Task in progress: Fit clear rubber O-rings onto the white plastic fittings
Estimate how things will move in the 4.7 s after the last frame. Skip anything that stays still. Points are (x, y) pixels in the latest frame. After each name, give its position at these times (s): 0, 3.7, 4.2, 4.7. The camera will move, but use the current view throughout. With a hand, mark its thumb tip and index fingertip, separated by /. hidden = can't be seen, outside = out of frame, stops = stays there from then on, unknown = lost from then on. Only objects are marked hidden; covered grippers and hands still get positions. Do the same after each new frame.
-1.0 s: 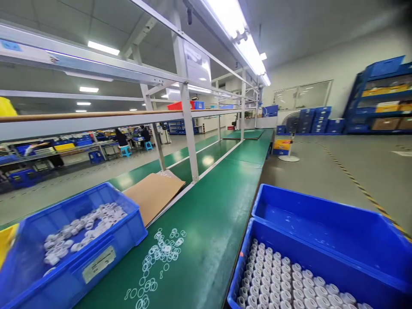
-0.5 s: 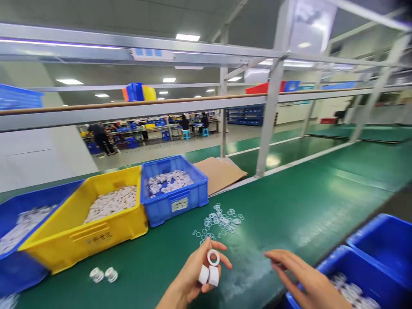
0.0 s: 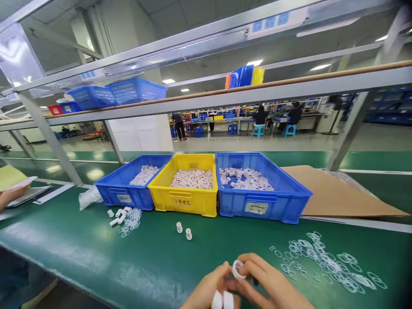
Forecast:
white plastic fitting: (189, 233) hidden hidden outside

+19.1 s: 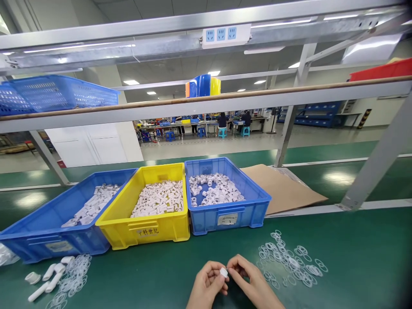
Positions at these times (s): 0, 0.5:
white plastic fitting: (223, 273) (226, 282)
left hand: (224, 275)/(226, 272) (232, 286)/(230, 279)

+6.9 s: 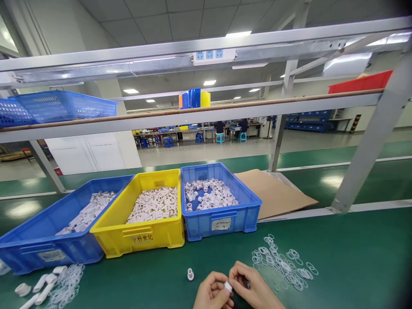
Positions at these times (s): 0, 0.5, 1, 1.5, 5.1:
left hand: (229, 289)/(228, 284) (224, 282)/(223, 280) (223, 282)/(222, 284) (206, 281)/(215, 283) unknown
right hand: (229, 276)/(234, 288) (227, 279)/(231, 291) (226, 279)/(225, 285) (237, 260)/(237, 270) unknown

